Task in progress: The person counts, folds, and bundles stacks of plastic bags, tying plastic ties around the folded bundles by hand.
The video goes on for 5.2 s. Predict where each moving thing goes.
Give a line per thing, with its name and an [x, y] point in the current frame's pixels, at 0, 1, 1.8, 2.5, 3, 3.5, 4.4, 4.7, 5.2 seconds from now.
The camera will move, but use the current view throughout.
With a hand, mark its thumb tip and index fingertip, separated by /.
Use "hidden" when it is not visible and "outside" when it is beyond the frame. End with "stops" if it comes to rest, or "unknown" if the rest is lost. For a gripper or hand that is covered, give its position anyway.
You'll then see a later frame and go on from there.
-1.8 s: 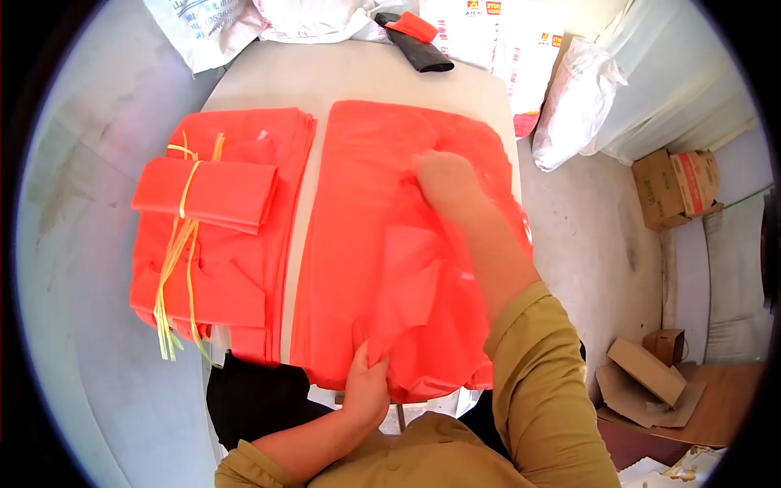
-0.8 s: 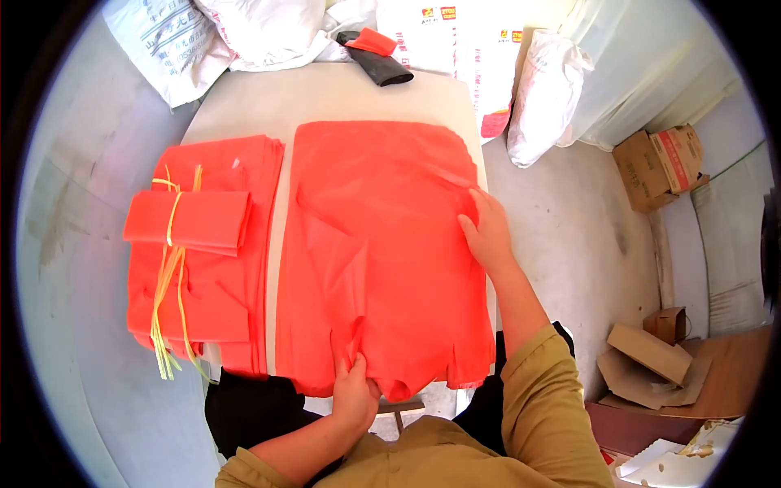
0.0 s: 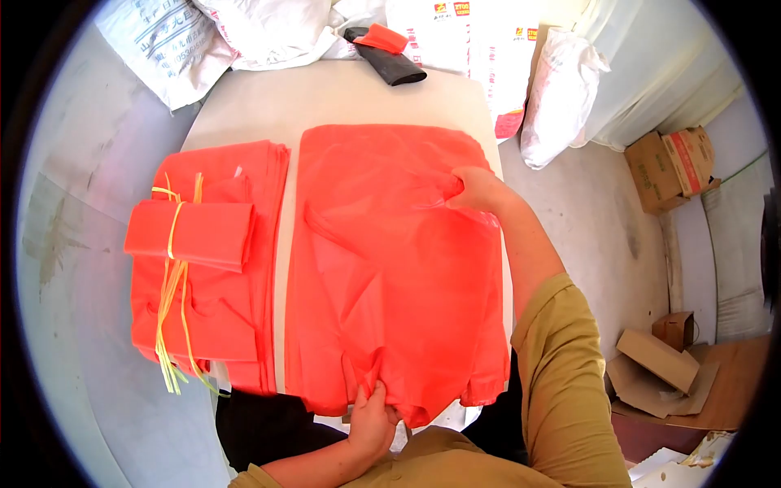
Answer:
red plastic bag: [400, 262] [400, 273] [413, 260] [412, 262] [415, 262] [418, 264] [416, 274] [414, 276] [405, 282]
left hand: [379, 380]/[381, 364] [364, 337]/[360, 321] [384, 322]/[371, 292] [387, 322]/[373, 285] [390, 321]/[375, 286] [372, 305]/[367, 280] [390, 330]/[382, 297] [344, 358]/[343, 334] [314, 398]/[323, 391]
right hand: [449, 205]/[454, 191] [474, 278]/[467, 255] [503, 259]/[506, 235] [509, 269]/[509, 247] [525, 263]/[527, 244] [503, 279]/[498, 260] [457, 309]/[444, 284] [456, 310]/[443, 285] [450, 317]/[437, 298]

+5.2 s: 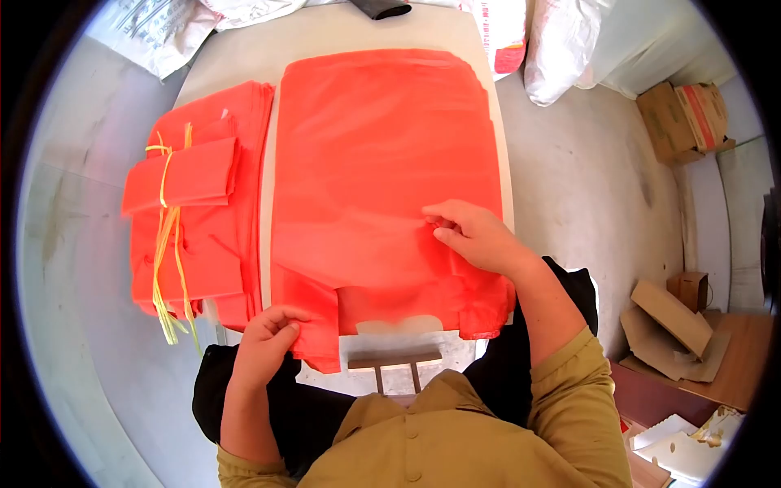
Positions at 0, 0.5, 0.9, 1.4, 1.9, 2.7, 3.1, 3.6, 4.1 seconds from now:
left hand: [296, 326]/[306, 318] [313, 336]/[300, 306] [313, 324]/[286, 292] [298, 329]/[305, 301] [300, 322]/[304, 307] [350, 307]/[348, 280] [362, 311]/[369, 290] [361, 290]/[372, 264] [371, 285]/[393, 261]
right hand: [441, 232]/[427, 212] [428, 242]/[416, 220] [373, 311]/[349, 278] [372, 313]/[344, 274] [366, 320]/[340, 279] [361, 284]/[345, 258] [380, 261]/[366, 237] [398, 255]/[383, 238] [427, 255]/[415, 237]

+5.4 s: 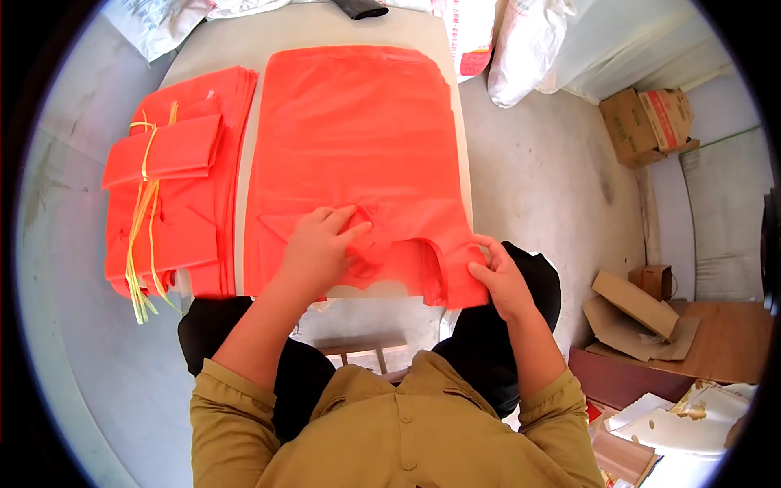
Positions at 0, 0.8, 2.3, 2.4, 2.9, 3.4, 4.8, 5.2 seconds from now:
red plastic bag: [359, 171] [348, 151] [357, 147] stops
left hand: [343, 247]/[365, 224] [345, 260]/[364, 238] [356, 252]/[372, 236] [356, 251]/[369, 234] [357, 231]/[355, 217] [350, 235]/[358, 209] [292, 207]/[282, 198] [289, 192]/[280, 183]
right hand: [468, 265]/[465, 239] [389, 210]/[371, 194] [371, 223]/[348, 180] [371, 225]/[348, 186] [391, 229]/[378, 218] [392, 234]/[372, 215] [390, 179]/[392, 175] [442, 195]/[439, 175]

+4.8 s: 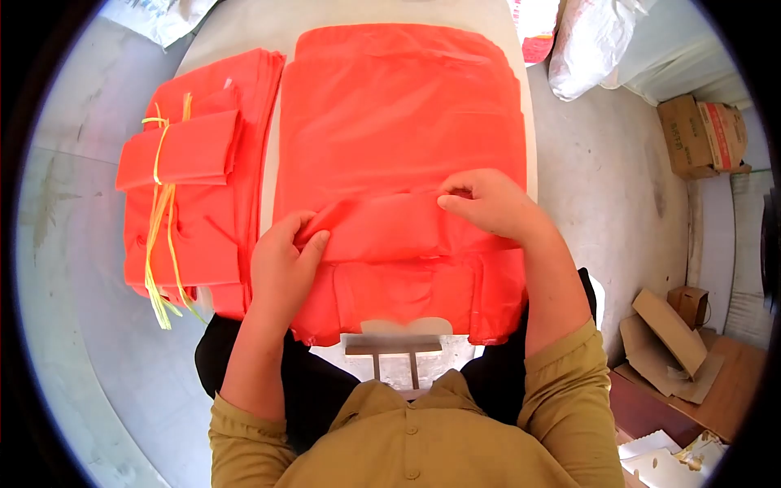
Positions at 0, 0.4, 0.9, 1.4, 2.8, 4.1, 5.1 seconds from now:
red plastic bag: [400, 165] [405, 160] [410, 162] [409, 160] [406, 164] [407, 172] [413, 182]
left hand: [324, 233]/[312, 218] [320, 213]/[310, 200] [312, 211]/[297, 203] [307, 206]/[298, 208] [302, 239]/[291, 210] [305, 252]/[301, 222] [296, 191]/[303, 187]
right hand: [446, 202]/[448, 193] [505, 226]/[504, 196] [515, 205]/[517, 191] [509, 200]/[513, 195] [422, 261]/[405, 211] [499, 241]/[466, 218] [520, 175]/[511, 170]

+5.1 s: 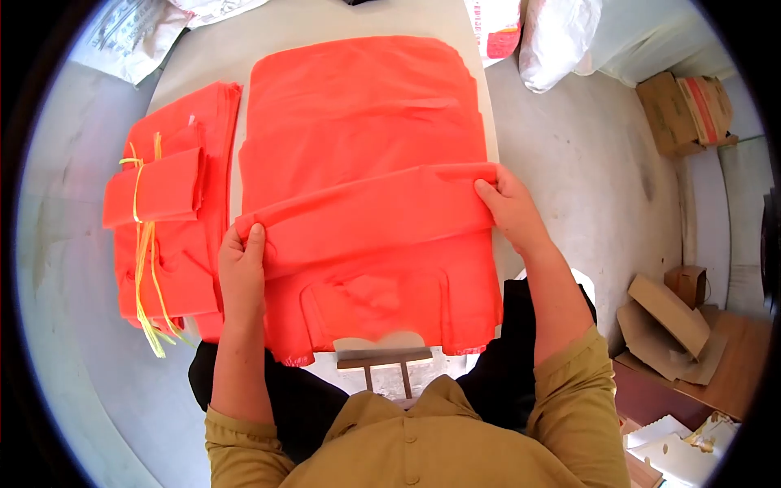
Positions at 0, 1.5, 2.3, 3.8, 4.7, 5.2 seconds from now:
red plastic bag: [366, 201] [364, 197] [360, 193] [356, 191] [367, 235] [388, 220]
left hand: [255, 223]/[264, 217] [254, 222]/[251, 204] [257, 225]/[250, 203] [283, 271]/[277, 223] [268, 235]/[270, 229] [327, 263]/[327, 222]
right hand: [478, 180]/[471, 175] [486, 158]/[485, 165] [458, 134]/[463, 105] [450, 212]/[422, 188] [483, 190]/[474, 182] [362, 289]/[338, 240]

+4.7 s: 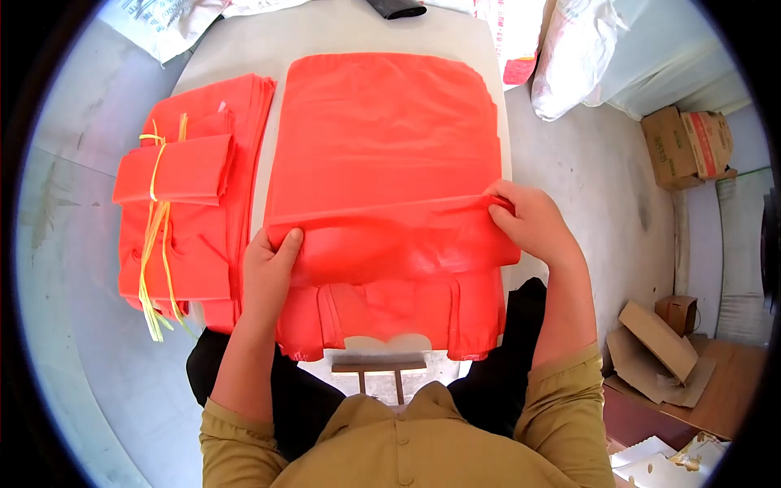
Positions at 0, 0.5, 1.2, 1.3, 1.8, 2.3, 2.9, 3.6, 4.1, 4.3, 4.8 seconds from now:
red plastic bag: [393, 238] [412, 226] [403, 234] [404, 234] [425, 237] [450, 233] [409, 135] [368, 206] [377, 211] [377, 214] [386, 218]
yellow plastic tie: [165, 246] [165, 246] [165, 246] [165, 246] [165, 246] [165, 246] [165, 246] [165, 246] [165, 246] [165, 246] [188, 226]
left hand: [296, 228]/[296, 222] [349, 261]/[355, 221] [349, 279]/[348, 216] [343, 278]/[348, 219] [365, 284]/[373, 226] [386, 281]/[382, 230] [370, 254]/[374, 233] [379, 281]/[373, 247] [310, 273]/[289, 243] [206, 267]/[179, 254] [215, 263]/[218, 255]
right hand: [500, 207]/[492, 200] [382, 288]/[366, 240] [497, 230]/[509, 192] [506, 233]/[517, 197] [527, 231]/[528, 202] [558, 211]/[556, 180] [597, 182]/[566, 131] [389, 231]/[421, 176] [391, 236]/[414, 173] [390, 236]/[410, 173] [396, 233]/[410, 184]

